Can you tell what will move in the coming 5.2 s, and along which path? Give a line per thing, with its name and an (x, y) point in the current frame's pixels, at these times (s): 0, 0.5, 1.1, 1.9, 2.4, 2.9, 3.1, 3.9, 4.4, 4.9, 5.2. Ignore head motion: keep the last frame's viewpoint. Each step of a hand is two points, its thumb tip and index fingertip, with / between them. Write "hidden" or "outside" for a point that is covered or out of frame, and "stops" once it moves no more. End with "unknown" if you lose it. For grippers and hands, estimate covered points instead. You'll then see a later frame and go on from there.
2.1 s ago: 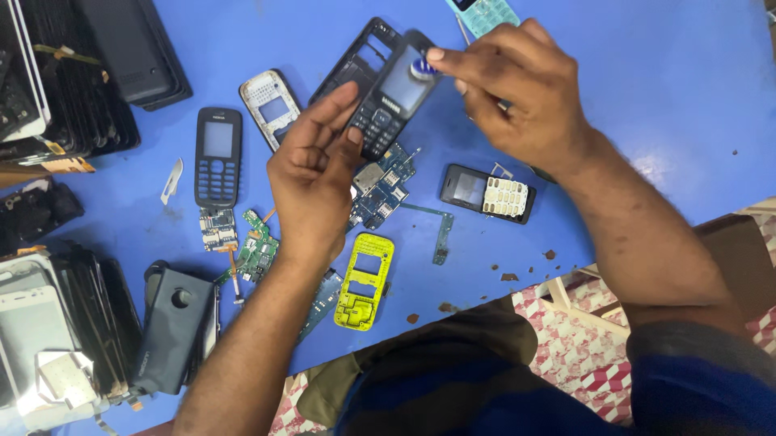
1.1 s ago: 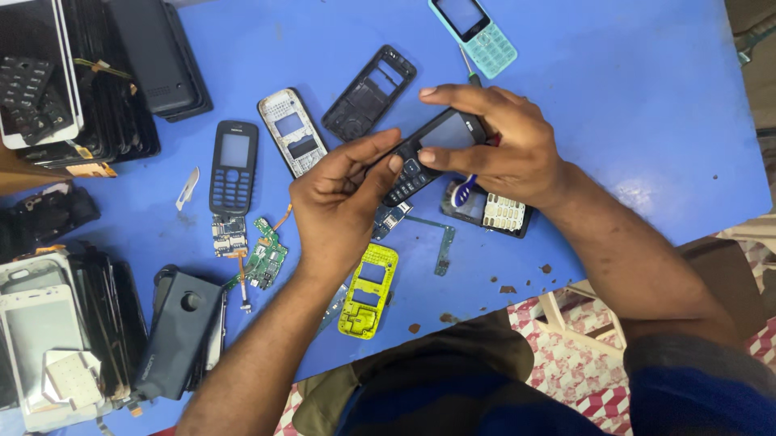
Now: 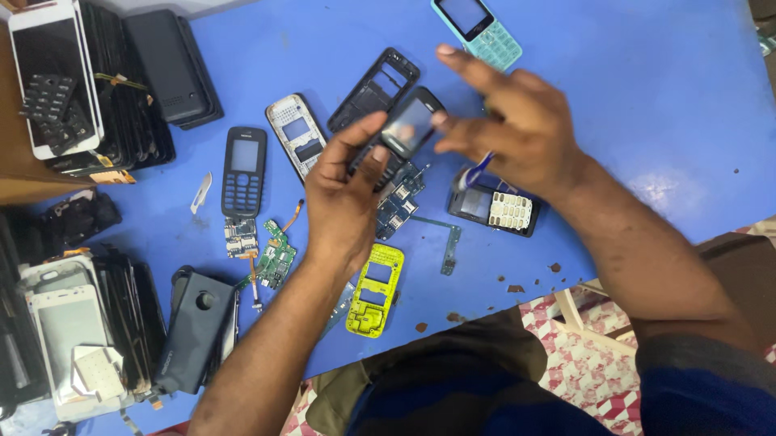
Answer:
black Samsung phone front cover: (395, 140) (403, 136) (404, 136) (412, 134) (413, 120) (421, 118) (419, 124) (414, 124) (404, 135) (364, 131) (364, 153)
blue and white toothbrush: (481, 166) (446, 110) (442, 107) (418, 147) (438, 91) (442, 138) (466, 102) (454, 128) (487, 58) (447, 121) (435, 142)
left hand: (383, 148)/(381, 116) (390, 152)/(383, 108) (397, 157)/(386, 106) (397, 154)/(394, 108) (389, 157)/(384, 89) (385, 150)/(388, 93) (383, 156)/(390, 98) (379, 150)/(379, 101) (364, 142)/(375, 107) (331, 129)/(332, 114) (343, 130)/(343, 127)
right hand: (440, 149)/(440, 120) (458, 116)/(428, 76) (455, 122)/(409, 84) (456, 129)/(411, 92) (454, 129)/(422, 75) (462, 135)/(411, 119) (465, 127)/(425, 107) (465, 133)/(424, 118) (505, 84)/(478, 69) (484, 126)/(439, 125) (461, 145)/(425, 147)

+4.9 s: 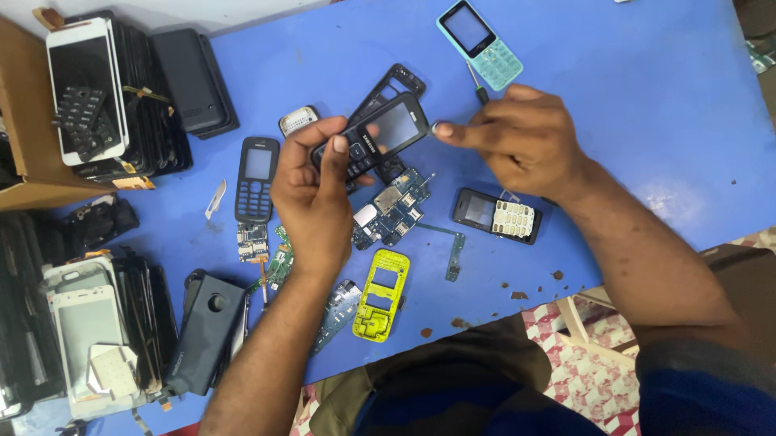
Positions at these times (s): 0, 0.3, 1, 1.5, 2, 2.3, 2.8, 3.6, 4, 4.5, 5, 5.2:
black Samsung phone front cover: (370, 142) (366, 163) (358, 181) (349, 188) (351, 192) (355, 191) (358, 191) (363, 176) stops
blue and white toothbrush: (449, 132) (436, 152) (453, 182) (436, 195) (441, 196) (442, 188) (449, 185) (434, 171) (431, 192) (432, 189) (425, 184) (424, 184)
left hand: (339, 139)/(340, 125) (349, 141)/(349, 137) (352, 136)/(352, 133) (350, 136)/(351, 131) (356, 135)/(357, 129) (360, 139)/(361, 133) (361, 143)/(362, 135) (347, 136)/(351, 133) (341, 136)/(347, 133) (336, 134)/(342, 134) stops
right hand: (484, 138)/(441, 135) (462, 155)/(427, 157) (458, 182)/(420, 192) (452, 185)/(420, 198) (456, 185)/(424, 197) (453, 187)/(424, 199) (448, 188)/(418, 198) (464, 179)/(418, 188) (460, 182)/(417, 190) (458, 179)/(416, 188) (450, 182)/(407, 189) (451, 187)/(408, 192)

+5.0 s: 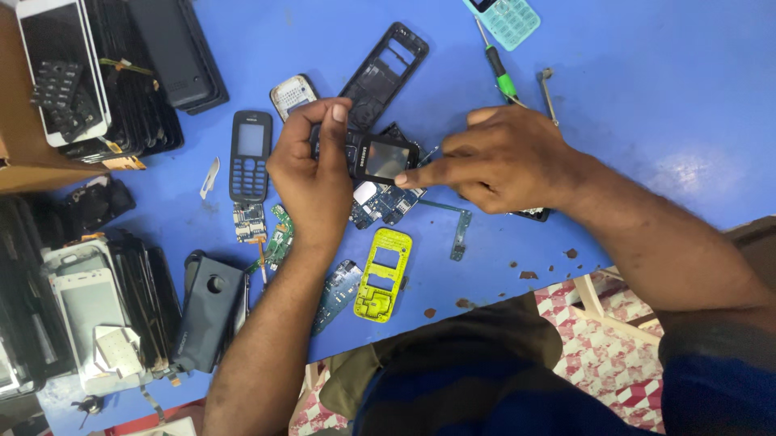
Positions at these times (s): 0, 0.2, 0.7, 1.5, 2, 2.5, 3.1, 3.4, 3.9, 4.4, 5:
black Samsung phone front cover: (365, 155) (359, 157) (357, 159) (287, 84) (272, 79) (295, 98) (294, 105) (299, 101) stops
turquoise phone front cover: (503, 15) (503, 15) (503, 15) (503, 15) (494, 13) (499, 11) outside outside (407, 111) (389, 109) (375, 108)
blue and white toothbrush: (430, 160) (429, 160) (429, 164) (554, 18) (545, 13) (546, 14) (560, 0) outside (496, 107) (462, 104) (454, 112)
left hand: (335, 108)/(342, 109) (331, 108)/(338, 109) (326, 111)/(334, 112) (245, 99)/(243, 70) (283, 106)/(243, 69) (301, 107)/(270, 99) (319, 101)/(291, 89) (347, 106)/(330, 95) (418, 153)/(420, 112) (403, 151)/(403, 106) (395, 148)/(396, 108)
right hand: (458, 157)/(410, 166) (459, 162)/(410, 170) (454, 169)/(407, 174) (533, 27)/(531, 6) (510, 48)/(538, 8) (502, 53)/outside (523, 30)/outside (529, 17)/outside (445, 140)/(460, 136) (476, 125)/(447, 91) (456, 134)/(424, 113)

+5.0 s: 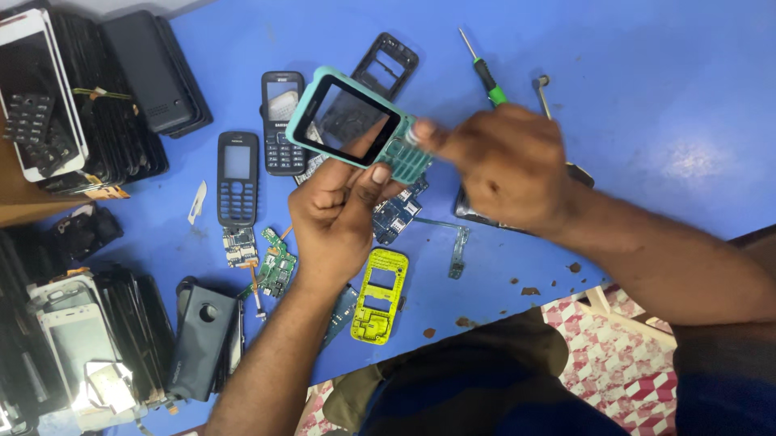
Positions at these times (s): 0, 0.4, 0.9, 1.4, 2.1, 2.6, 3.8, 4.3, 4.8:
turquoise phone front cover: (361, 126) (371, 126) (372, 127) (383, 131) (402, 150) (410, 164) (391, 158) (393, 164) (389, 164)
blue and white toothbrush: (444, 133) (446, 172) (465, 146) (479, 126) (466, 133) (476, 115) (451, 169) (436, 110) (449, 86)
left hand: (383, 170)/(383, 127) (375, 165)/(388, 126) (371, 164)/(385, 128) (392, 171)/(399, 132) (393, 158)/(409, 129) (402, 171)/(421, 145) (376, 202)/(399, 111) (376, 219)/(402, 116) (352, 179)/(394, 112)
right hand: (447, 154)/(409, 139) (442, 163)/(418, 154) (446, 153)/(412, 148) (454, 147)/(421, 137) (449, 139)/(408, 139) (459, 118)/(427, 118) (423, 162)/(426, 88) (446, 120)/(430, 70) (494, 97)/(465, 86)

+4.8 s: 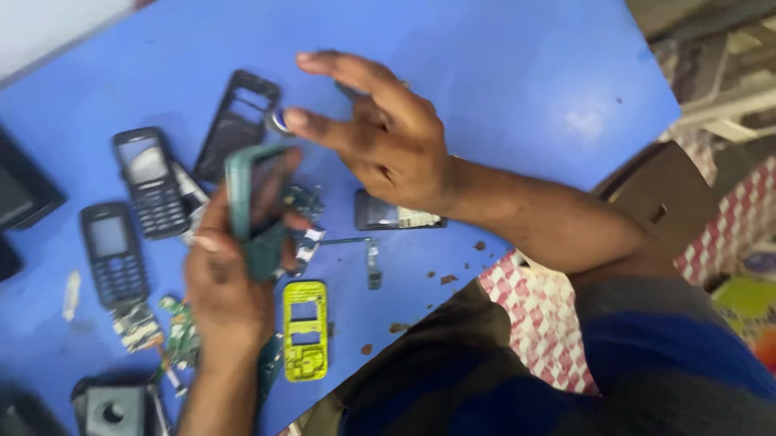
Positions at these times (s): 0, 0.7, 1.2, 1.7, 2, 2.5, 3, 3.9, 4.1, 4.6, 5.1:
turquoise phone front cover: (259, 210) (246, 172) (260, 185) (256, 204) (260, 205) (269, 213) (254, 219) (278, 200) (272, 213) (265, 181) (266, 184)
blue and white toothbrush: (293, 124) (301, 176) (306, 187) (334, 155) (316, 189) (324, 148) (287, 164) (331, 204) (296, 147) (291, 173) (333, 195)
left hand: (210, 239)/(255, 158) (209, 214)/(230, 136) (227, 205)/(249, 138) (208, 227)/(260, 190) (202, 242)/(264, 188) (200, 252)/(275, 184) (202, 234)/(246, 173) (240, 247)/(276, 172) (238, 253)/(274, 170) (241, 234)/(271, 160) (244, 233)/(274, 152)
right hand: (344, 123)/(302, 122) (334, 178)/(291, 208) (337, 181)/(293, 210) (310, 201)/(281, 187) (300, 212)/(274, 211) (313, 192)/(288, 192) (287, 192)/(267, 196) (317, 202)/(323, 208) (319, 177)/(299, 176) (311, 186)/(311, 203) (326, 186)/(308, 197)

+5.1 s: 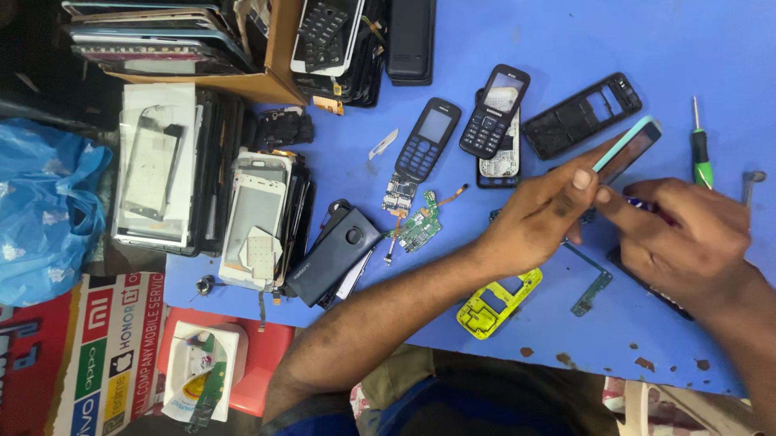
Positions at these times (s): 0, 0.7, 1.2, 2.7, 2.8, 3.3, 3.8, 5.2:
turquoise phone front cover: (618, 160) (616, 168) (609, 163) (585, 156) (583, 151) (589, 151) (585, 157) (601, 153)
blue and white toothbrush: (643, 206) (660, 147) (628, 201) (591, 210) (631, 187) (587, 225) (616, 160) hidden
left hand: (592, 178)/(626, 144) (581, 169)/(619, 151) (580, 171)/(614, 138) (563, 139)/(597, 121) (559, 137)/(595, 114) (565, 141)/(601, 110) (557, 146)/(602, 111) (593, 170)/(623, 134)
right hand: (641, 196)/(620, 193) (632, 195)/(619, 190) (637, 185)/(612, 173) (607, 211)/(585, 199) (604, 203)/(598, 193) (574, 213)/(583, 192) (601, 194)/(589, 183) (645, 174)/(613, 158)

